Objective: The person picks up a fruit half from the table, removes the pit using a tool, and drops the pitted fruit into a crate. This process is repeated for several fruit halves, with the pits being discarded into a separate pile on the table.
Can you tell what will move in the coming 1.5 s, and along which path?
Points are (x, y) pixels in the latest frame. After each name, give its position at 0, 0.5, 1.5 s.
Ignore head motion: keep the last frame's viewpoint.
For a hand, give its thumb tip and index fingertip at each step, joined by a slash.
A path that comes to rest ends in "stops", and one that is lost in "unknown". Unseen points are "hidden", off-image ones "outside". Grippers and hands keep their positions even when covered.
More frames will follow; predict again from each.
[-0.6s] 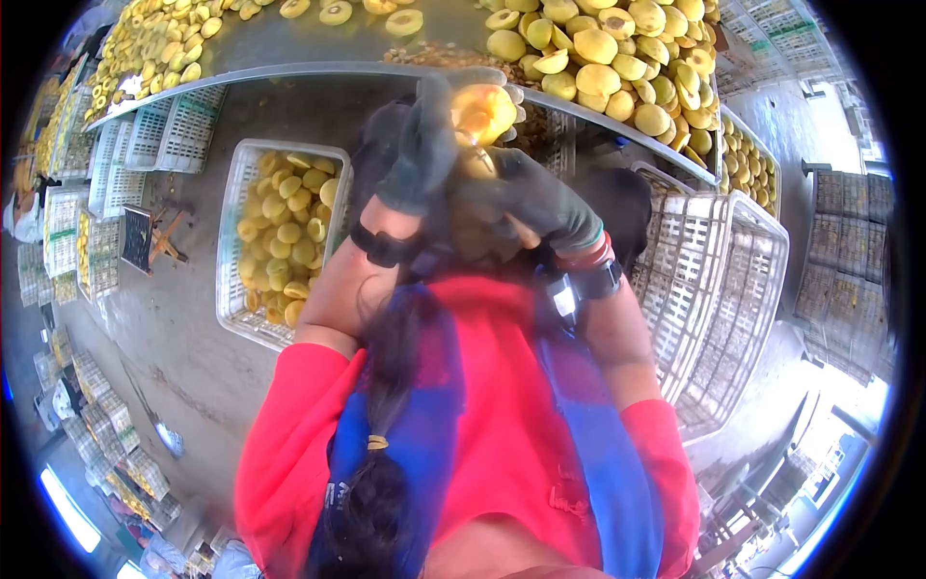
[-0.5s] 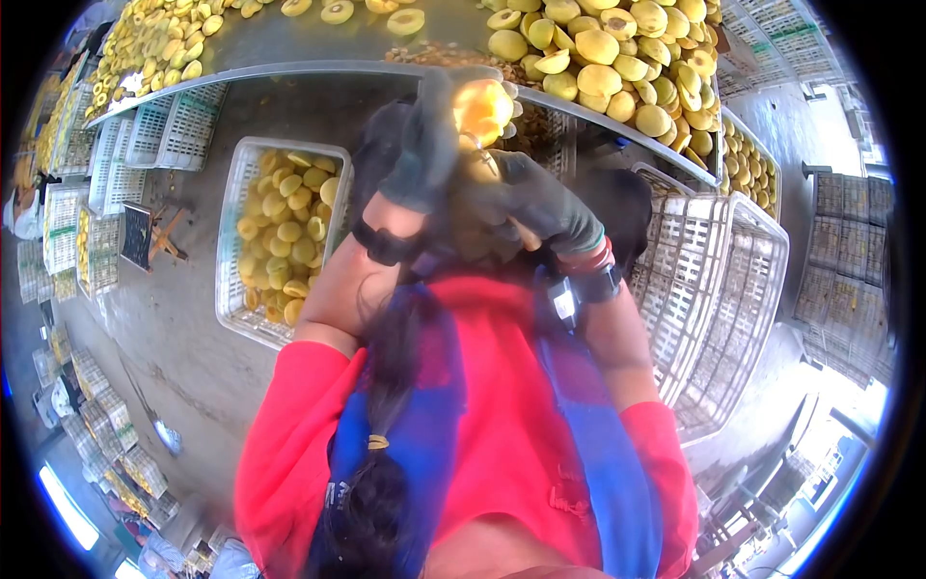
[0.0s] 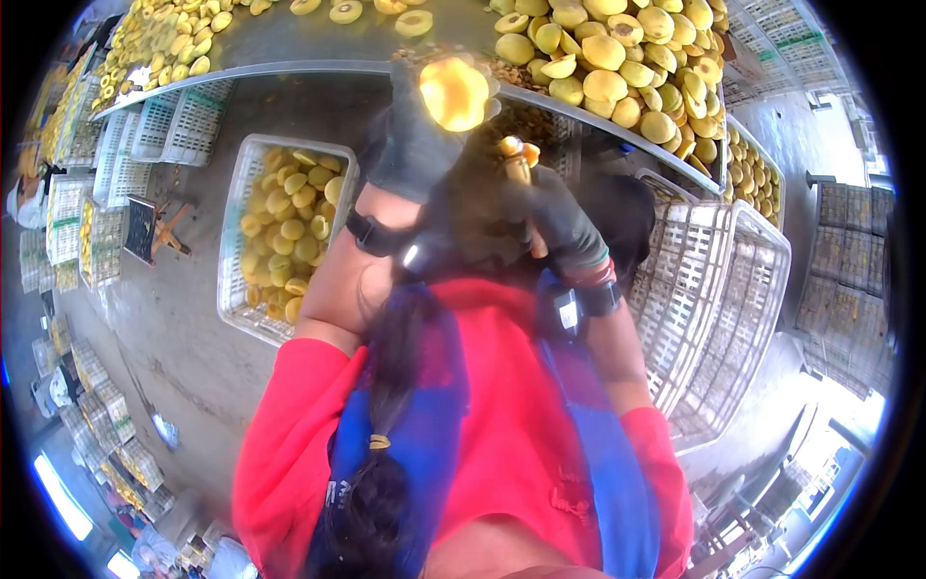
yellow peach half: (454, 93) (305, 155) (299, 288)
wooden-handled pitting tool: (524, 191) (521, 190) (497, 205)
left hand: (438, 87)/(461, 60) (295, 147)/(299, 129) (305, 300)/(299, 293)
right hand: (504, 193)/(498, 185) (500, 181)/(503, 181) (481, 199)/(489, 196)

